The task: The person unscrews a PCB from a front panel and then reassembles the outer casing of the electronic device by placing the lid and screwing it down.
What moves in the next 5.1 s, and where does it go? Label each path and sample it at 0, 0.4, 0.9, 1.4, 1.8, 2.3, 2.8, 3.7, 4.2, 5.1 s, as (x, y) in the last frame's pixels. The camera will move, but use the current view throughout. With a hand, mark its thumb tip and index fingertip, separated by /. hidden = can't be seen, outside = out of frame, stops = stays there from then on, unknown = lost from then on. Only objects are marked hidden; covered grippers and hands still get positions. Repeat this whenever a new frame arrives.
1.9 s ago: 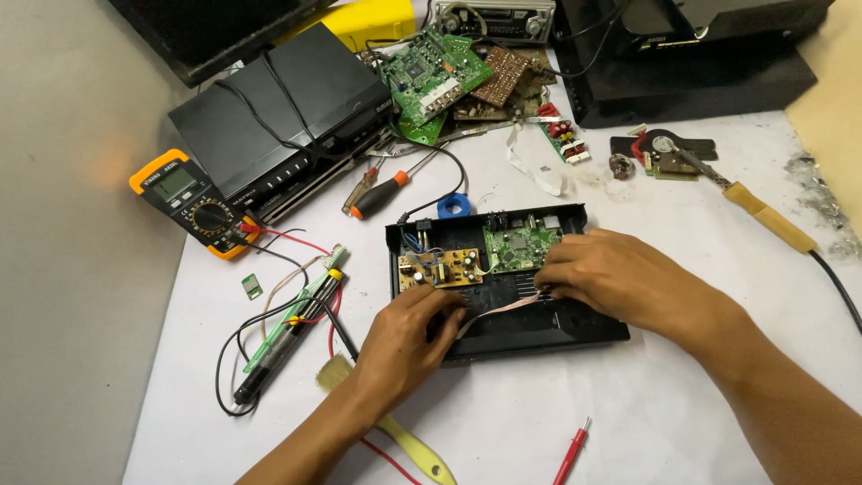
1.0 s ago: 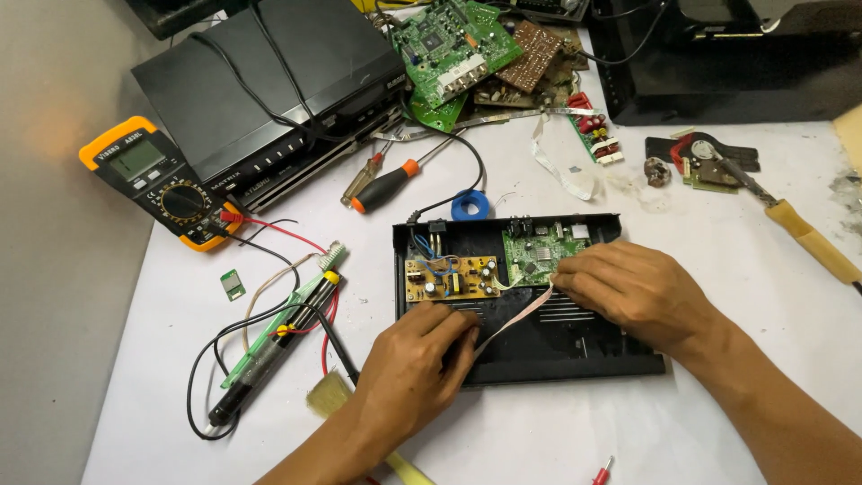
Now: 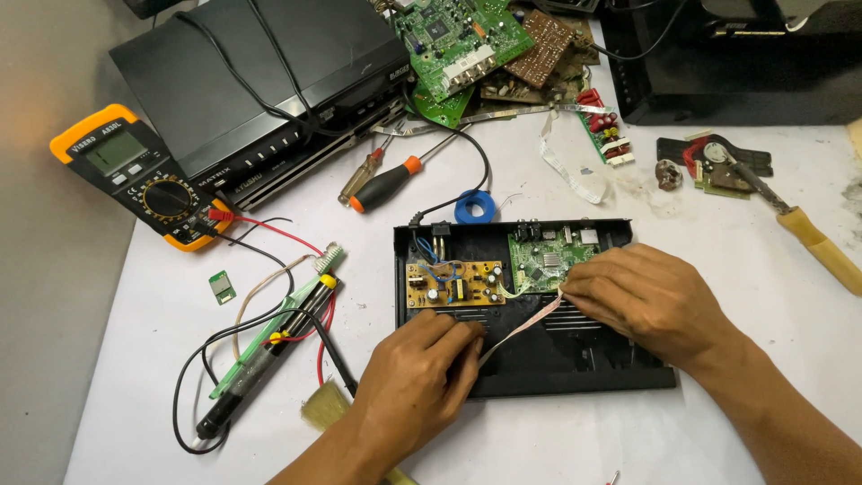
black device chassis with circuit boards: (531, 309) (533, 308) (530, 308) (528, 306) (527, 306) (530, 306) (538, 320) (547, 340) (605, 455) (605, 455)
black metal lid: (774, 13) (774, 13) (774, 13) (774, 13) (774, 13) (774, 13) (774, 13) (774, 13) (774, 13) outside
pink and white ribbon cable: (523, 325) (524, 327) (524, 325) (524, 326) (522, 326) (522, 325) (523, 326) (520, 348) stops
left hand: (479, 342)/(480, 337) (479, 342)/(480, 335) (478, 344)/(479, 340) (477, 343)/(478, 338) (479, 342)/(480, 335) (479, 342)/(480, 335) (478, 344)/(480, 339) (355, 252)/(358, 242) (374, 260)/(378, 246) (382, 265)/(383, 258)
right hand: (564, 299)/(571, 289) (567, 302)/(569, 292) (566, 297)/(572, 288) (570, 299)/(565, 287) (566, 289)/(581, 290) (566, 292)/(579, 291) (588, 298)/(566, 284) (565, 427)/(559, 384) (793, 398)/(747, 339) (846, 28)/(849, 24)

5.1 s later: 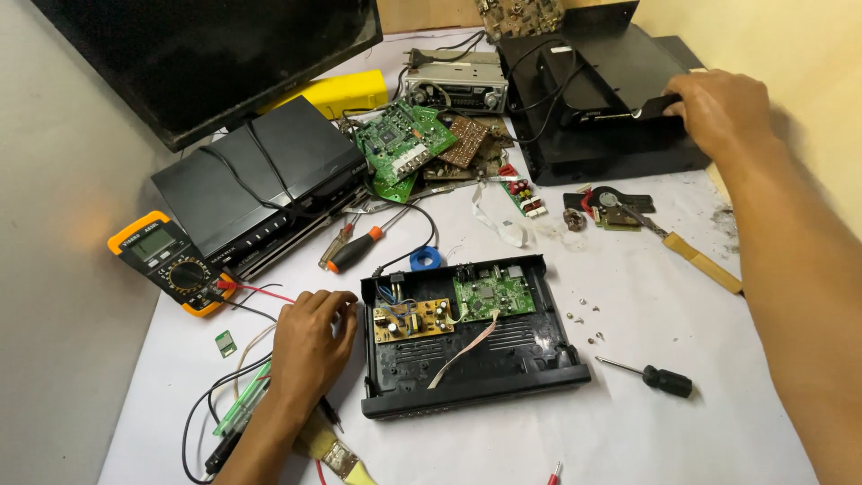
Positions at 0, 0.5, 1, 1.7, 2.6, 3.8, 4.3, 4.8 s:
black device chassis with circuit boards: (469, 337) (469, 337) (469, 337) (469, 337) (469, 337) (460, 355) (473, 356) (478, 365)
black metal lid: (633, 65) (642, 51) (474, 255) (476, 283) (470, 311) (468, 317) (469, 322) (473, 332)
left hand: (355, 309)/(356, 304) (343, 300)/(342, 277) (306, 287)/(342, 245) (374, 321)/(373, 307) (379, 342)/(358, 341) (384, 349)/(354, 275) (390, 352)/(354, 273) (395, 365)/(364, 285)
right hand: (670, 108)/(672, 105) (699, 120)/(713, 102) (612, 234)/(598, 234) (554, 262)/(542, 246) (541, 291)/(544, 253) (539, 299)/(545, 240) (541, 298)/(551, 247) (543, 311)/(550, 258)

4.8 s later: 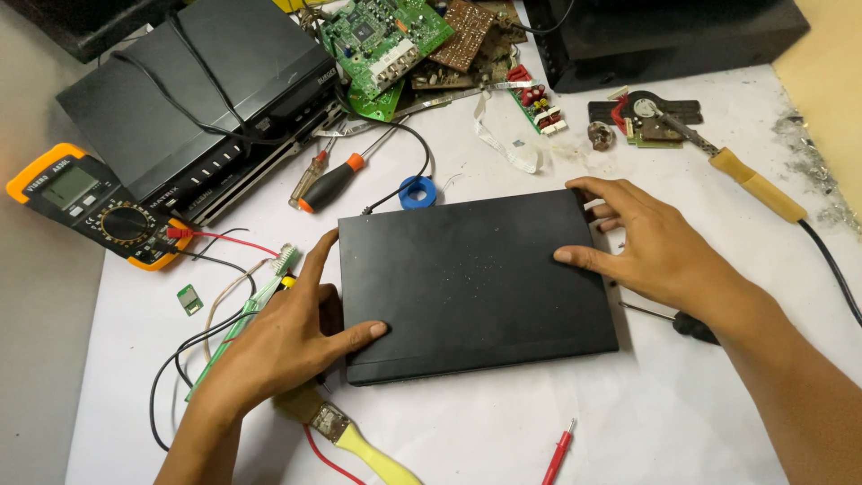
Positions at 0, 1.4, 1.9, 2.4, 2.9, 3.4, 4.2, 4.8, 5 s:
black device chassis with circuit boards: (482, 361) (476, 362) (458, 271) (452, 239) (459, 231) (443, 276) (425, 209) (352, 235) (358, 235)
black metal lid: (474, 280) (474, 277) (465, 271) (456, 260) (453, 257) (437, 257) (424, 192) (353, 223) (355, 226)
left hand: (381, 326)/(341, 229) (388, 304)/(346, 215) (335, 275)/(291, 197) (309, 272)/(286, 212) (328, 271)/(258, 179) (346, 244)/(337, 236) (358, 299)/(386, 236) (354, 278)/(342, 243) (351, 282)/(344, 250)
right hand: (561, 255)/(570, 186) (552, 253)/(567, 175) (574, 248)/(599, 142) (565, 256)/(613, 165) (563, 269)/(600, 223) (605, 199)/(561, 203) (547, 218)/(518, 204) (615, 239)/(606, 233) (620, 260)/(610, 256)

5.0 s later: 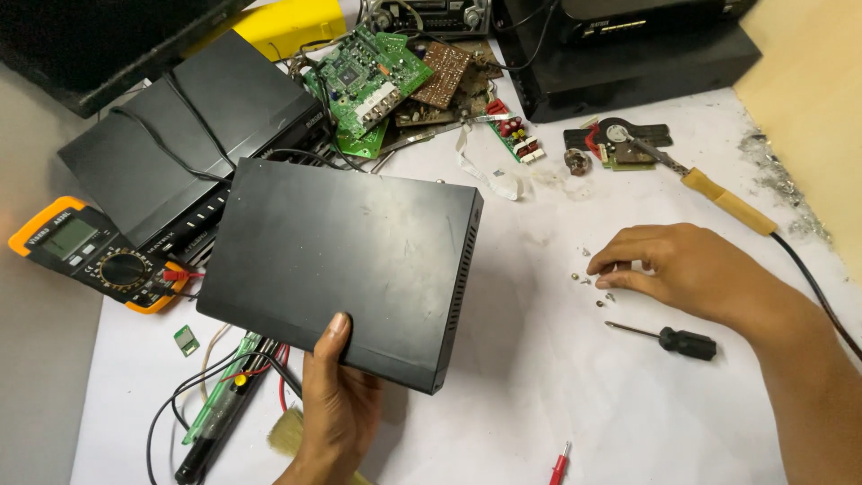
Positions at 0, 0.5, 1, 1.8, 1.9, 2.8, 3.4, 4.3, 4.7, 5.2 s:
black metal lid: (345, 263) (358, 270) (360, 272) (360, 271) (361, 270) (358, 273) (349, 271) stops
black-handled screwdriver: (668, 339) (668, 339) (668, 339) (668, 339) (668, 339) (668, 339) (668, 339) (668, 339) (656, 343) (640, 348)
small silver screw: (587, 282) (584, 278) (482, 342) (474, 338) (473, 338) (476, 334) (471, 327) stops
left hand: (341, 319)/(335, 286) (348, 319)/(353, 294) (364, 324)/(348, 291) (370, 320)/(373, 296) (368, 321)/(378, 302) (373, 324)/(374, 305) (368, 321)/(362, 300) stops
right hand: (602, 283)/(593, 278) (591, 281)/(590, 278) (486, 352)/(488, 338) (475, 348)/(480, 335) (474, 350)/(477, 337) (480, 342)/(482, 331) (479, 340)/(477, 320) (477, 332)/(475, 323) (536, 324)/(565, 320) (639, 372)/(641, 352)

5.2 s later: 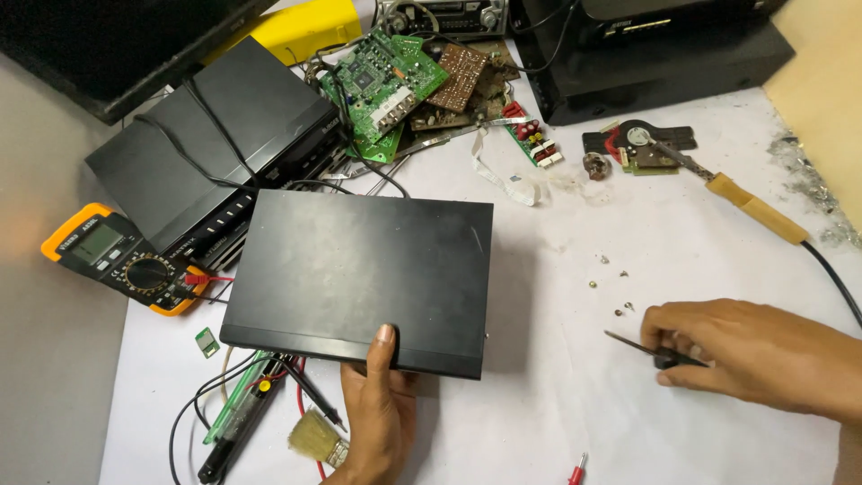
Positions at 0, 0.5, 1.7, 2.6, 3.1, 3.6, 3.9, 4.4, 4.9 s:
black-handled screwdriver: (664, 357) (550, 340) (554, 329) (547, 332) (547, 334) (549, 333) (548, 327) (547, 329) (549, 337)
right hand: (663, 383)/(665, 362) (556, 348)/(534, 331) (551, 348)/(529, 325) (547, 339)/(529, 317) (543, 342)/(525, 314) (555, 330)/(529, 317) (542, 343)/(542, 319) (546, 338)/(536, 321) (534, 344)/(537, 329)

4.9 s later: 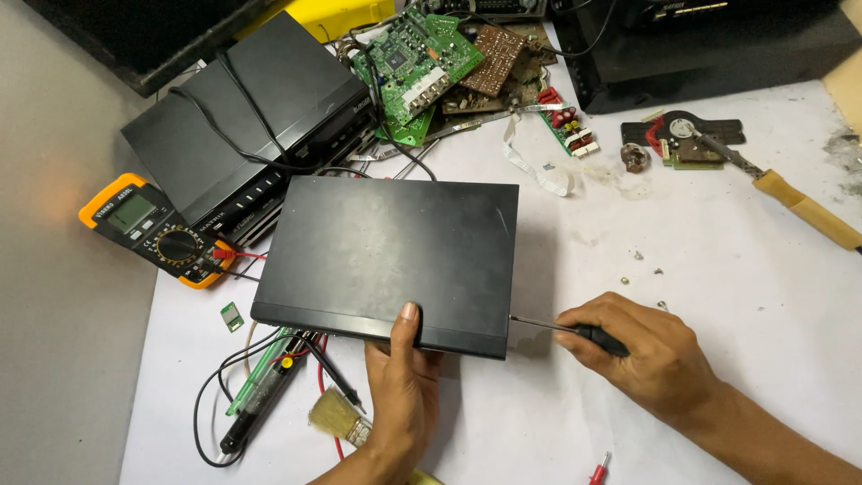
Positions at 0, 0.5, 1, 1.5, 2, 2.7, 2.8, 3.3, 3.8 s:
black device chassis with circuit boards: (391, 268) (392, 267) (395, 270) (393, 275) (397, 277) (399, 276) (401, 276) (408, 278) (410, 277)
black metal lid: (392, 257) (394, 257) (396, 259) (395, 263) (399, 265) (402, 265) (403, 265) (410, 266) (412, 266)
black-handled screwdriver: (580, 330) (569, 338) (594, 325) (697, 262) (692, 261) (692, 290) (694, 284) (633, 257) (605, 253)
small silver screw: (512, 318) (513, 321) (512, 327) (504, 343) (505, 346) (506, 350) (508, 349) hidden hidden
small silver screw: (663, 304) (663, 304) (663, 304) (663, 304) (663, 304) (655, 301) (654, 291) (585, 249) (558, 236)
left hand: (409, 307)/(403, 293) (412, 310)/(404, 288) (411, 311)/(403, 288) (400, 321)/(393, 290) (403, 323)/(393, 289) (404, 323)/(390, 287) (405, 323)/(389, 289) (414, 324)/(405, 295) (416, 323)/(414, 298)
right hand: (560, 338)/(564, 323) (553, 341)/(549, 323) (579, 332)/(564, 331) (673, 278)/(661, 268) (664, 274)/(659, 270) (664, 305)/(655, 306) (667, 298)/(653, 294) (590, 260)/(594, 240) (561, 244)/(570, 234)

